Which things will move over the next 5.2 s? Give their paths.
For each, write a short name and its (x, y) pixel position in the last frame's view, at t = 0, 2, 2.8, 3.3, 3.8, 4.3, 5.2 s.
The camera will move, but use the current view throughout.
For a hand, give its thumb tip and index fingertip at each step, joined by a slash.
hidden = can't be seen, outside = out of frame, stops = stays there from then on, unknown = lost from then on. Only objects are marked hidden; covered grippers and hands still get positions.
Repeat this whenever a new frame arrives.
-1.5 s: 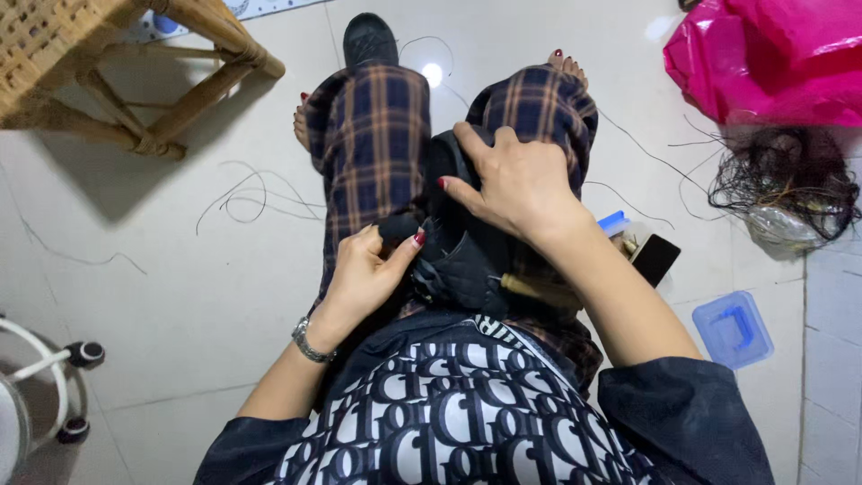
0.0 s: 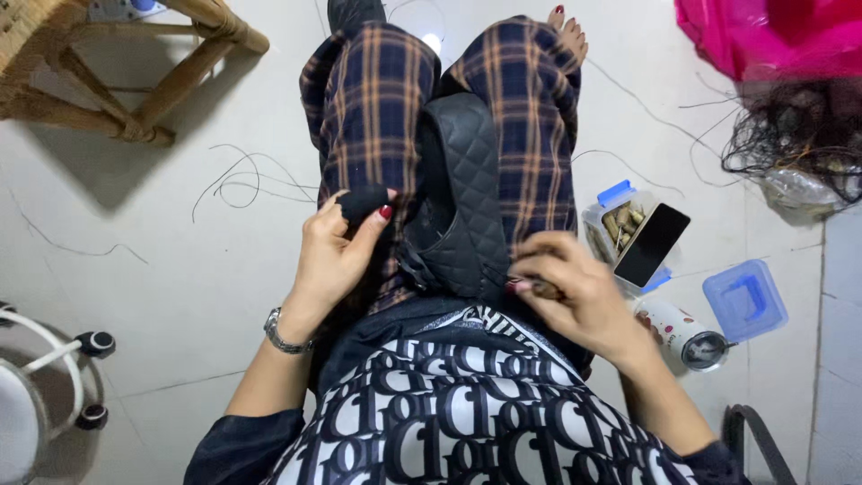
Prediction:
black quilted slide sandal: (461, 202) (461, 202) (461, 202) (461, 202) (471, 194) (476, 191) (467, 195)
wooden-handled stitching awl: (541, 287) hidden (564, 247) (573, 236) (538, 260) (535, 262) (527, 267)
left hand: (385, 216)/(392, 199) (240, 206)/(221, 188) (390, 254)/(376, 220) (246, 243)/(225, 269) (445, 256)/(419, 255) (455, 249)/(435, 250) (375, 268)/(360, 258)

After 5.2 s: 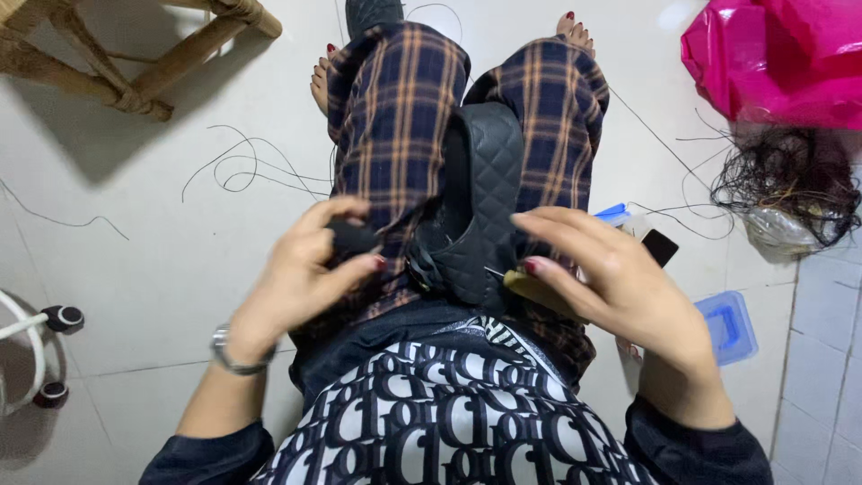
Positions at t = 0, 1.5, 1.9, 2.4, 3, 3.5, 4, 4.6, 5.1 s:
wooden-handled stitching awl: (533, 287) (631, 334) (555, 293) (598, 279) (571, 297) (589, 282) (610, 266) (550, 283) (559, 276)
long black sewing thread: (242, 171) (234, 176) (247, 179) (246, 178) (260, 174) (281, 178) (253, 182) stops
left hand: (377, 273)/(362, 261) (439, 253)/(426, 244) (396, 217)/(401, 203) (408, 221)/(418, 202) (404, 215)/(413, 195) (257, 172)/(251, 172) (407, 240)/(403, 231) (417, 278)/(427, 271) (358, 324)/(331, 350)
right hand: (533, 272)/(515, 227) (616, 351)/(597, 316) (524, 298)/(536, 254) (596, 299)/(583, 283) (559, 303)/(569, 301) (603, 283)/(606, 268) (606, 303)/(615, 254) (522, 302)/(521, 265) (513, 282)/(517, 284)

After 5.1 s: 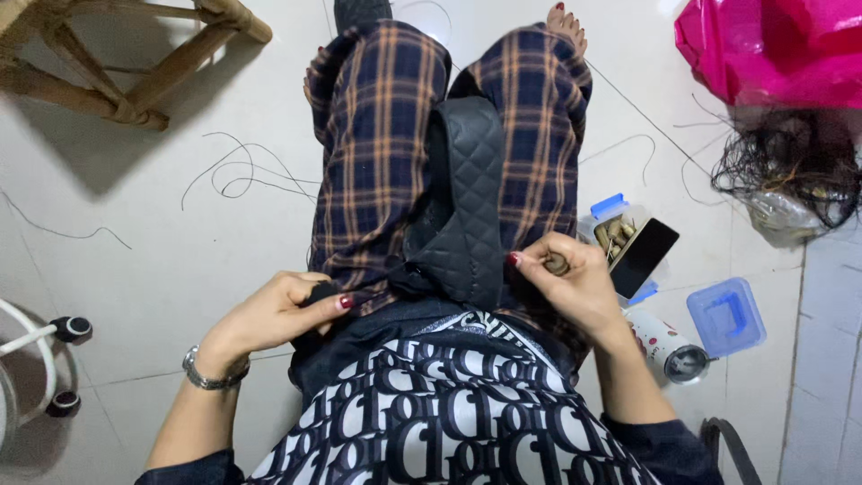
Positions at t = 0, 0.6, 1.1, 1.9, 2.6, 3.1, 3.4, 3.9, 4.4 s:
wooden-handled stitching awl: (554, 263) (544, 268) (533, 265) (523, 267) (533, 270) (521, 276) (515, 278) (590, 324) (602, 291)
long black sewing thread: (240, 179) (246, 176) (229, 174) (229, 174) (251, 175) (236, 171) (229, 179) (222, 174) (230, 176)
left hand: (355, 320)/(329, 347) (245, 216)/(212, 203) (451, 258)/(428, 251) (452, 252)/(406, 254) (360, 270)/(373, 241) (394, 238)/(389, 235) (444, 247)/(416, 248) (396, 231)/(408, 223) (388, 239)/(388, 241)
right hand: (508, 272)/(513, 274) (551, 292)/(519, 252) (542, 291)/(500, 264) (520, 285)/(495, 264) (517, 242)/(498, 205) (493, 286)/(496, 259) (500, 296)/(504, 273) (590, 335)/(573, 318) (567, 321)/(563, 329)

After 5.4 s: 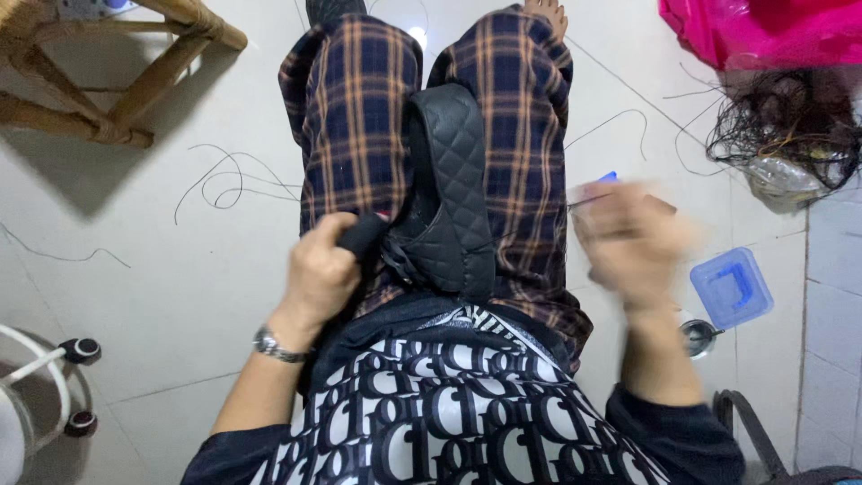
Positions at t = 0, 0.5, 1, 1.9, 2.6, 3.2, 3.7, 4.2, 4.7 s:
wooden-handled stitching awl: (613, 205) (572, 229) (537, 250) (639, 250) (643, 245) (548, 278) (538, 270) (514, 253) hidden
long black sewing thread: (232, 187) (227, 196) (239, 192) (248, 190) (224, 209) (236, 203) (275, 189) (219, 194) (219, 194)
left hand: (346, 261)/(345, 246) (266, 253)/(258, 232) (326, 312)/(362, 291) (277, 270)/(269, 247) (261, 270)/(252, 281) (269, 261)/(260, 258) (357, 245)/(351, 223) (435, 267)/(418, 262) (436, 260)/(420, 266)
right hand: (591, 221)/(592, 216) (628, 225)/(635, 188) (500, 262)/(505, 262) (609, 238)/(657, 247) (613, 236)/(648, 245) (536, 289)/(532, 288) (557, 260)/(532, 219) (520, 272)/(478, 255) (528, 290)/(485, 257)

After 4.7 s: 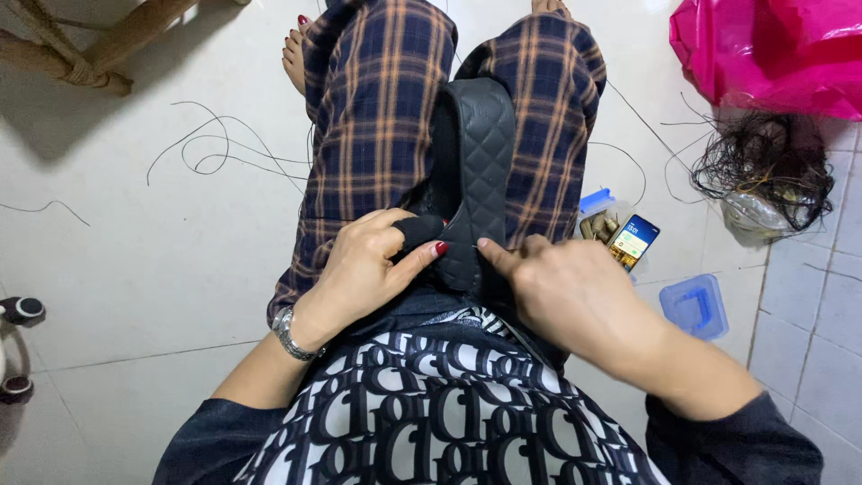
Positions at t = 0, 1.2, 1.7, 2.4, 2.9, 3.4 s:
wooden-handled stitching awl: hidden (539, 275) (583, 288) (637, 303) (523, 269) hidden
left hand: (439, 254)/(419, 258) (368, 251)/(381, 226) (423, 248)/(431, 236) (424, 236)/(388, 239) (410, 227)/(407, 230) (416, 230)/(406, 231)

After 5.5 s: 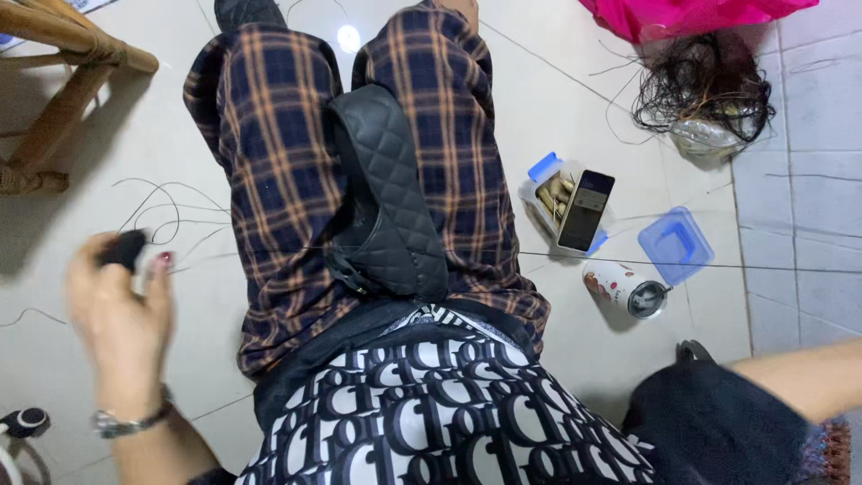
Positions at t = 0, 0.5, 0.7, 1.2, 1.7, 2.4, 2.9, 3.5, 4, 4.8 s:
wooden-handled stitching awl: hidden (477, 258) (475, 255) (467, 251) (452, 253) (469, 244) (461, 244) hidden hidden (463, 253)
long black sewing thread: (168, 222) (158, 226) (134, 234) (138, 234) (112, 244) (102, 237) (113, 241) (113, 241) (113, 241) (119, 232)
left hand: (166, 264)/(145, 252) (308, 348)/(324, 351) (327, 287)/(312, 223) (285, 346)/(266, 371) (313, 282)/(296, 299) (254, 232)/(255, 241) (348, 273)/(313, 287) (389, 270)/(354, 285) (382, 268)/(348, 282) (281, 263)/(242, 244)
right hand: (799, 191)/(817, 163) (451, 279)/(445, 248) (455, 273)/(458, 258) (438, 263)/(449, 266) (436, 276)/(429, 236) (459, 262)/(442, 239) (468, 266)/(423, 245) (467, 263)/(436, 249) (440, 270)/(415, 258) (452, 213)/(438, 189)

